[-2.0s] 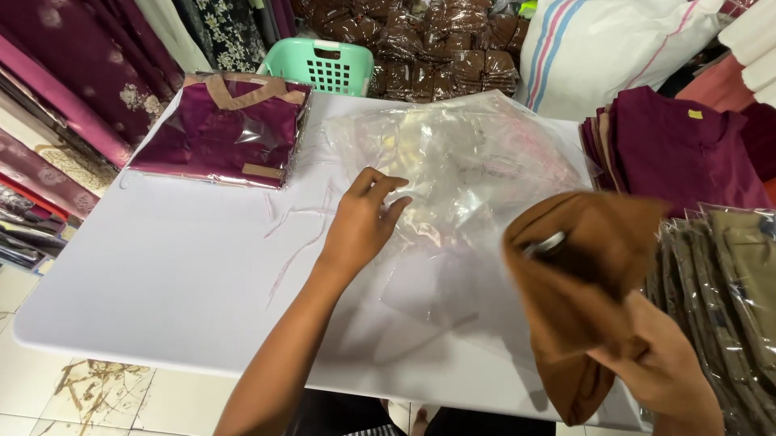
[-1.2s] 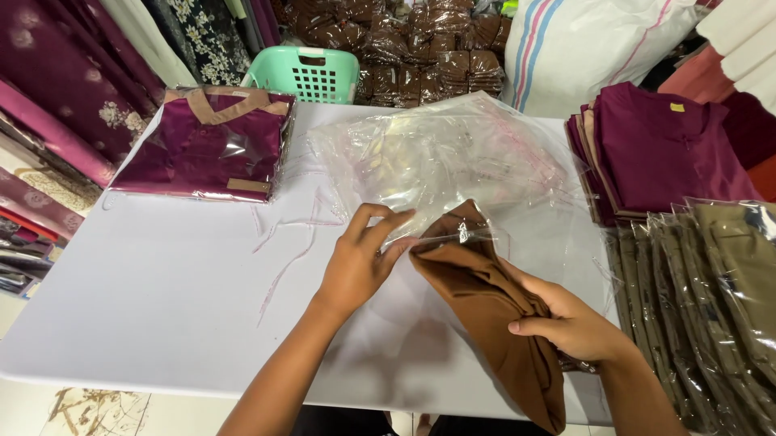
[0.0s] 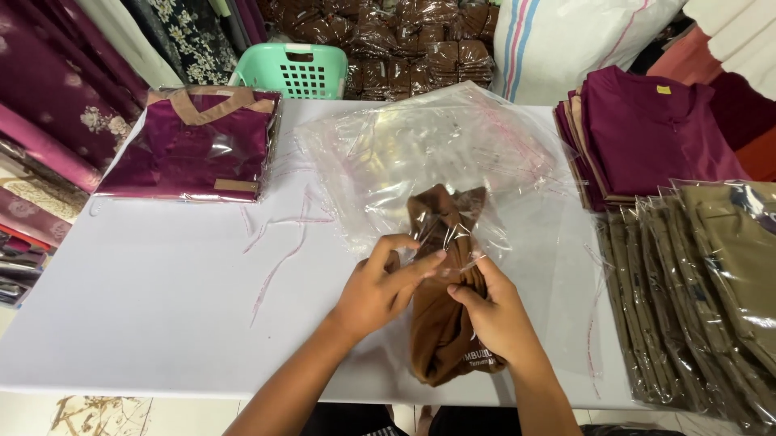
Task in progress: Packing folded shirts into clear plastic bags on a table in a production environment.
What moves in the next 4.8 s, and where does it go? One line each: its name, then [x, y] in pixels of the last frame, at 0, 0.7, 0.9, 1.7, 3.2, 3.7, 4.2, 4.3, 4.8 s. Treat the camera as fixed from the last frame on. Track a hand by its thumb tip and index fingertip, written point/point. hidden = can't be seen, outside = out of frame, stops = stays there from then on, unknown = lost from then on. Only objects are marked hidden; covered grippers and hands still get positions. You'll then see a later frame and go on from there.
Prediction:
brown folded shirt: [446, 288] [425, 279] [412, 268] [409, 243] [423, 221] [454, 214] [446, 209] [443, 211] [434, 222]
clear plastic bag: [436, 206] [435, 212] [421, 213] [411, 208] [438, 231] [457, 223] [448, 228] [446, 230] [445, 240]
left hand: [417, 269]/[439, 255] [422, 267]/[391, 221] [391, 255]/[368, 223] [392, 276]/[384, 239] [396, 320]/[415, 303] [399, 333]/[386, 253] [392, 149]/[393, 150] [393, 154]/[390, 146] [444, 235]/[379, 188]
right hand: [452, 286]/[447, 254] [431, 291]/[443, 234] [411, 319]/[463, 239] [429, 287]/[443, 245] [434, 258]/[454, 219] [465, 250]/[476, 215] [466, 263]/[457, 227] [458, 266]/[457, 226] [448, 270]/[441, 234]

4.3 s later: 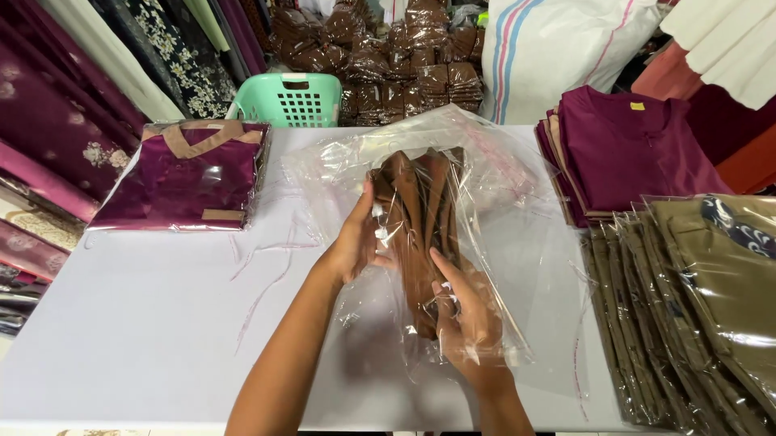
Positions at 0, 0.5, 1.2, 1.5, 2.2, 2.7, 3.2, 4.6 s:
brown folded shirt: [421, 236] [412, 247] [407, 267] [405, 267] [425, 266] [422, 273] [417, 270] [413, 275]
clear plastic bag: [424, 254] [423, 264] [416, 277] [411, 282] [424, 278] [421, 285] stops
left hand: [366, 183]/[370, 174] [419, 261]/[359, 215] [381, 354]/[391, 346] [373, 363]/[380, 357] [427, 374]/[427, 359] [342, 207]/[340, 215] [349, 207]/[352, 208] [363, 216]/[340, 206]
right hand: [438, 290]/[434, 250] [428, 295]/[420, 259] [446, 292]/[440, 258] [439, 300]/[428, 273] [406, 288]/[415, 252] [365, 272]/[363, 235] [353, 253]/[354, 215] [364, 260]/[408, 222]

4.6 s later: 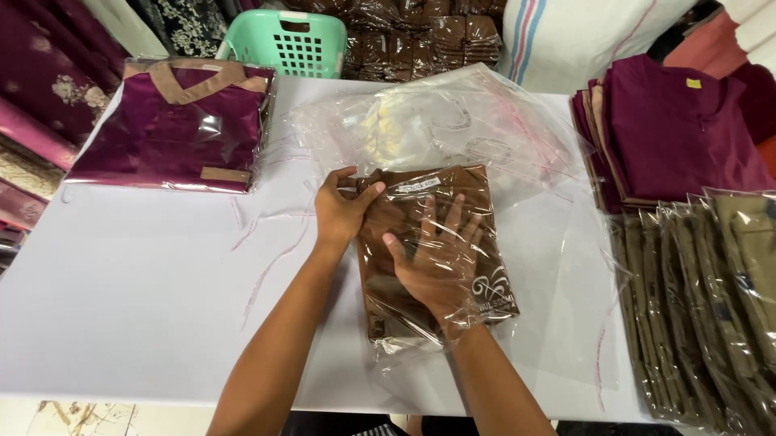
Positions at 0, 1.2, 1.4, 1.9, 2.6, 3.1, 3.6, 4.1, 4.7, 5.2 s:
left hand: [381, 187]/[354, 173] [338, 161]/[328, 155] [366, 179]/[354, 179] [380, 167]/[369, 167] [356, 156]/[356, 164] [383, 190]/[373, 185] [370, 178]/[361, 173] [371, 175]/[363, 175] [365, 192]/[343, 173] [358, 275]/[345, 262]
right hand: [385, 237]/[433, 197] [392, 368]/[416, 290] [456, 422]/[428, 359] [485, 175]/[494, 169] [504, 150]/[489, 158] [481, 156]/[485, 149] [469, 247]/[495, 238] [487, 256]/[482, 245] [501, 264]/[501, 253] [494, 291]/[502, 280]

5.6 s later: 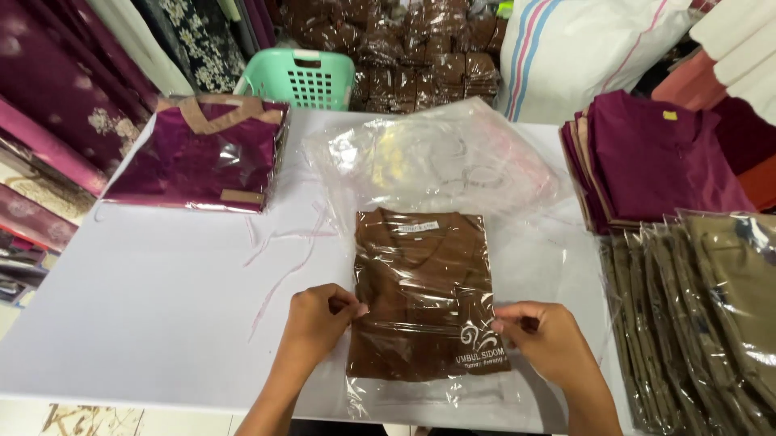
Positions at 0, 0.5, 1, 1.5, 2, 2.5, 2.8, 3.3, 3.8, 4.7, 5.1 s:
brown folded shirt: [424, 293] [423, 274] [425, 273] [427, 251] [427, 253] [433, 246] [431, 241] [434, 244] [434, 244] [449, 195] [453, 204]
clear plastic bag: [427, 306] [427, 288] [427, 287] [429, 269] [429, 269] [434, 262] [430, 260] [433, 263] [434, 264] [448, 205] [460, 178]
left hand: [363, 309]/[359, 309] [353, 298]/[350, 296] [350, 304]/[355, 305] [351, 280]/[351, 284] [357, 277]/[359, 274] [385, 239]/[379, 220] [434, 257]/[419, 220] [373, 257]/[394, 226] [358, 275]/[379, 271] [380, 196]/[382, 183] [382, 149]/[372, 138]
right hand: [495, 324]/[490, 315] [495, 305]/[500, 293] [497, 313]/[495, 313] [510, 289]/[500, 292] [504, 283]/[495, 276] [476, 260]/[481, 235] [440, 266]/[448, 231] [500, 281]/[473, 258] [517, 300]/[482, 283] [521, 202]/[513, 199] [569, 156]/[550, 163]

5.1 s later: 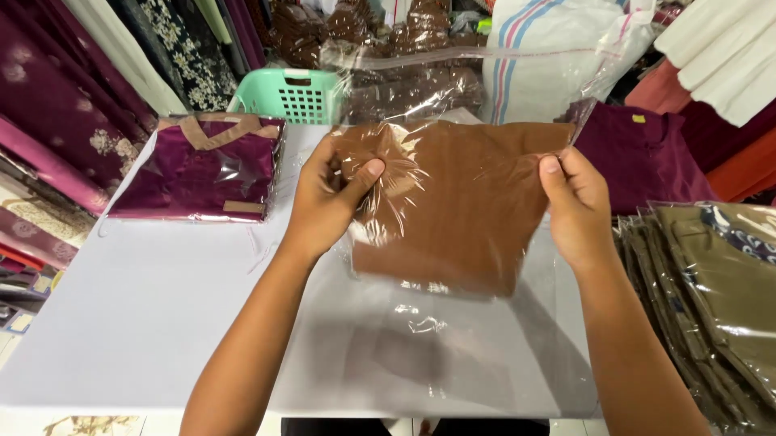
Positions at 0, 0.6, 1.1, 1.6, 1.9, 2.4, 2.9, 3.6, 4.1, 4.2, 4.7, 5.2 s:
brown folded shirt: [446, 206] [430, 290] [430, 297] stops
clear plastic bag: [451, 182] [431, 278] [432, 283] [429, 284] [432, 282] [433, 283] [433, 279] [428, 285] stops
thin adhesive backing strip: hidden hidden hidden hidden hidden [487, 196] [471, 190] [463, 186] [428, 190] [412, 186] [339, 184] hidden
left hand: [379, 157]/[370, 149] [398, 215]/[390, 196] [395, 211]/[377, 185] [489, 196]/[489, 200] [488, 193]/[484, 198] [488, 196]/[478, 194] [451, 158]/[453, 160] [435, 172]/[437, 173] [413, 183]/[411, 182] [404, 177]/[397, 177] [318, 161]/[320, 163] [309, 195]/[306, 185]
right hand: [548, 158]/[532, 166] [496, 204]/[489, 210] [487, 201]/[483, 196] [489, 205]/[485, 200] [490, 201]/[487, 193] [493, 205]/[487, 196] [492, 201]/[488, 194] [494, 203]/[489, 198] [493, 204]/[490, 198] [492, 202]/[489, 198] [493, 204]/[490, 199] [491, 207]/[496, 202]

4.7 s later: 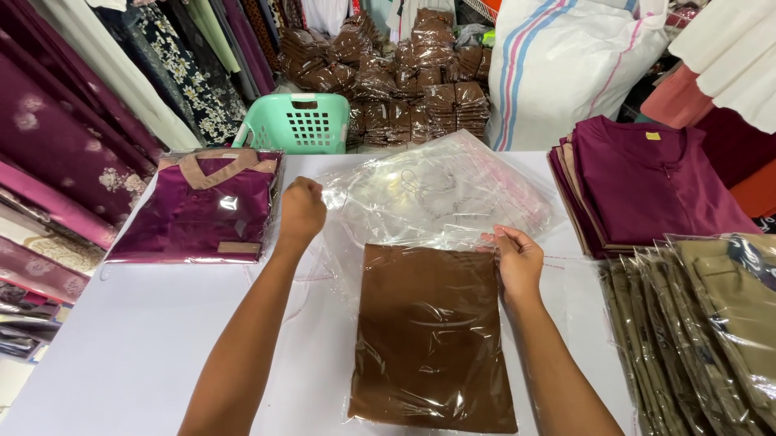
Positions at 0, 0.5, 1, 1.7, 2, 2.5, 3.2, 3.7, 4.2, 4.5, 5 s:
clear plastic bag: [432, 321] [432, 320] [430, 324] [433, 327] [434, 329] [434, 334] [432, 342] stops
left hand: [315, 190]/[317, 192] [305, 226]/[303, 215] [340, 246]/[344, 235] [354, 218]/[374, 238] [370, 222]/[376, 238] [370, 242]/[371, 237] [367, 268]/[361, 255] [352, 270]/[341, 255] [432, 313]/[420, 270] [431, 314]/[419, 272] [382, 313]/[352, 304]
right hand: [494, 232]/[491, 226] [492, 235]/[498, 228] [491, 241]/[490, 235] [500, 235]/[492, 244] [494, 233]/[493, 248] [506, 260]/[500, 247] [495, 275]/[495, 262] [491, 275]/[498, 259] [431, 306]/[428, 267] [430, 306]/[428, 269] [474, 327]/[501, 302]

